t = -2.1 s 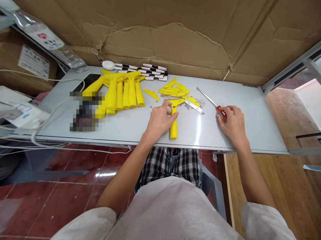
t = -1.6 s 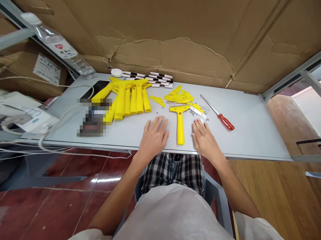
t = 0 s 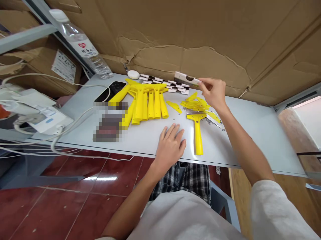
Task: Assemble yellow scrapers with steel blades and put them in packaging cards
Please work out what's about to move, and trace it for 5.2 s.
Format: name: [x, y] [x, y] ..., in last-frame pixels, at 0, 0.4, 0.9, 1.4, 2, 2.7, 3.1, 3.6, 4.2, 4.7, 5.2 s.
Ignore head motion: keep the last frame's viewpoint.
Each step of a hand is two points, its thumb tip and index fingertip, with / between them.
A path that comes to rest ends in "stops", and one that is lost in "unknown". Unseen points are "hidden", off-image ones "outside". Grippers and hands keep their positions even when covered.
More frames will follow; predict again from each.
yellow scraper: [198, 132] [198, 132] [198, 132] [198, 132] [197, 132] [199, 132] [198, 129] [201, 137] [201, 140] [200, 135] [200, 135]
black and white packaging card: [187, 79] [204, 135] [209, 141] [215, 153] [207, 165] [205, 152] [203, 146] [200, 133] [202, 130] [201, 120] [198, 120]
left hand: [183, 139]/[185, 131] [192, 137]/[187, 125] [201, 145]/[193, 135] [197, 132]/[194, 124] [200, 131]/[199, 126] [198, 116]/[195, 113] [190, 122]/[195, 117] [193, 122]/[196, 117] [195, 136]/[200, 135] [195, 125]/[199, 123] [187, 140]/[186, 127]
right hand: [199, 82]/[198, 81] [215, 147]/[211, 141] [216, 152]/[216, 137] [224, 162]/[224, 163] [218, 172]/[221, 174] [216, 161]/[214, 161] [214, 154]/[214, 156] [209, 141]/[208, 139] [200, 153]/[200, 143] [199, 158]/[199, 147] [211, 147]/[208, 133]

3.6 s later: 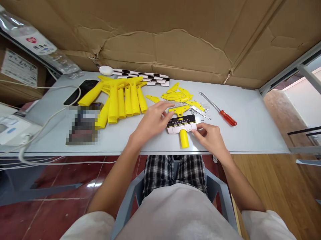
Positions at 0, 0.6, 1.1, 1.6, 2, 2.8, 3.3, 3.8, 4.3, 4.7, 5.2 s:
yellow scraper: [183, 128] [185, 131] [183, 126] [183, 127] [183, 127] [183, 127] [183, 127] [183, 127] [180, 130] [183, 126] [192, 115]
black and white packaging card: [182, 124] [184, 120] [182, 111] [180, 111] [180, 111] [180, 111] [180, 111] [180, 111] [177, 114] [177, 113] [183, 103]
left hand: [172, 113]/[176, 108] [177, 128]/[184, 126] [176, 117]/[182, 114] [170, 133]/[169, 120] [169, 132]/[165, 121] stops
right hand: [193, 131]/[193, 129] [184, 144]/[184, 134] [183, 149]/[184, 139] [195, 137]/[192, 123] [191, 136]/[193, 122] [192, 131]/[192, 119] [192, 132]/[192, 120] [193, 132]/[192, 120] [177, 122]/[186, 116] [181, 123]/[182, 118] [192, 113]/[189, 107]

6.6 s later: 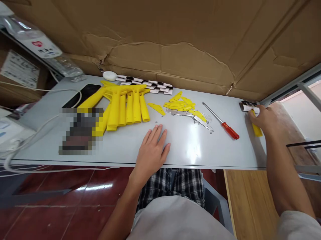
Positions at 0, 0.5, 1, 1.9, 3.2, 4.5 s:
yellow scraper: [136, 105] [136, 105] [137, 107] [185, 139] [186, 138] [185, 144]
steel blade: [202, 123] [202, 123] [202, 123] [202, 123] [200, 120] [196, 113]
left hand: [168, 143]/[167, 131] [168, 144]/[167, 132] [169, 146]/[170, 134] [169, 145]/[170, 132] [169, 143]/[168, 132] [173, 127]/[181, 130]
right hand: [250, 113]/[256, 107] [186, 99]/[186, 98] [125, 99]/[144, 99] [184, 135]/[192, 140] [207, 130]/[205, 130] [205, 113]/[203, 115]

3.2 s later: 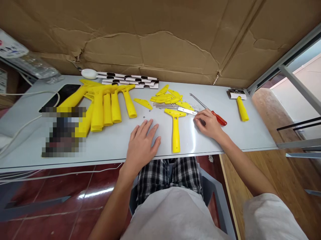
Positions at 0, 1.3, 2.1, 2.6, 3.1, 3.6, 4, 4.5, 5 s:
yellow scraper: [176, 129] [175, 136] [171, 136] [172, 138] [172, 136] [172, 137] [173, 137] [172, 136] [171, 135]
steel blade: [188, 111] [183, 103] [168, 113] [168, 117] [166, 115] stops
left hand: [158, 136]/[158, 126] [161, 120]/[170, 122] [160, 115]/[165, 112] [162, 122]/[164, 119] [159, 120]/[162, 119] stops
right hand: [196, 119]/[194, 120] [192, 103]/[192, 106] [177, 113]/[177, 117] [175, 114]/[174, 117] [177, 118]/[172, 119] [179, 118]/[171, 119] [179, 119]/[174, 118] stops

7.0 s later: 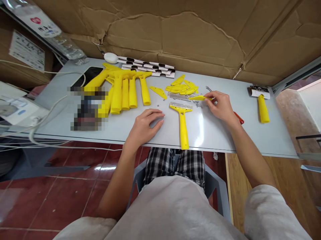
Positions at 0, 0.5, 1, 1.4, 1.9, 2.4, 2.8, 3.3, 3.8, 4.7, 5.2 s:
yellow plastic clamp plate: [199, 98] [198, 101] [183, 110] [178, 101] [180, 102] [181, 102] [180, 104] stops
left hand: [162, 120]/[165, 117] [170, 108]/[176, 101] [179, 107]/[182, 100] [178, 103]/[178, 98] [172, 102]/[175, 99] [172, 104]/[176, 101] [171, 105]/[175, 104] [171, 104]/[174, 107] [167, 105]/[174, 107] [170, 108]/[175, 108] [170, 108]/[175, 110]
right hand: [205, 99]/[203, 98] [196, 96]/[199, 85] [176, 104]/[182, 94] [176, 99]/[184, 96] [186, 105]/[186, 101] [191, 105]/[186, 103] [192, 107]/[188, 108] [194, 107]/[188, 109] [195, 108]/[187, 110] [192, 113]/[184, 112] [191, 112]/[184, 113]

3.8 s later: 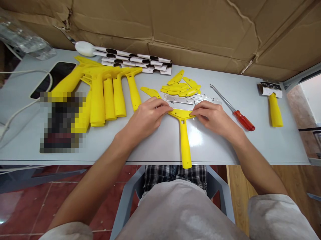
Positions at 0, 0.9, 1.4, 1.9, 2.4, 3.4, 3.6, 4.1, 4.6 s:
left hand: [164, 110]/[173, 112] [168, 114]/[174, 114] [169, 114]/[174, 117] [170, 113]/[174, 114] [171, 113]/[173, 114] [164, 127]/[169, 119] [165, 132]/[168, 120] [164, 136]/[168, 124] [166, 133]/[169, 120]
right hand: [199, 114]/[189, 116] [195, 120]/[186, 118] [194, 118]/[186, 119] [192, 120]/[184, 118] [192, 119]/[183, 118] [206, 132]/[201, 117] [204, 138]/[202, 122] [204, 141]/[201, 126] [204, 138]/[202, 123]

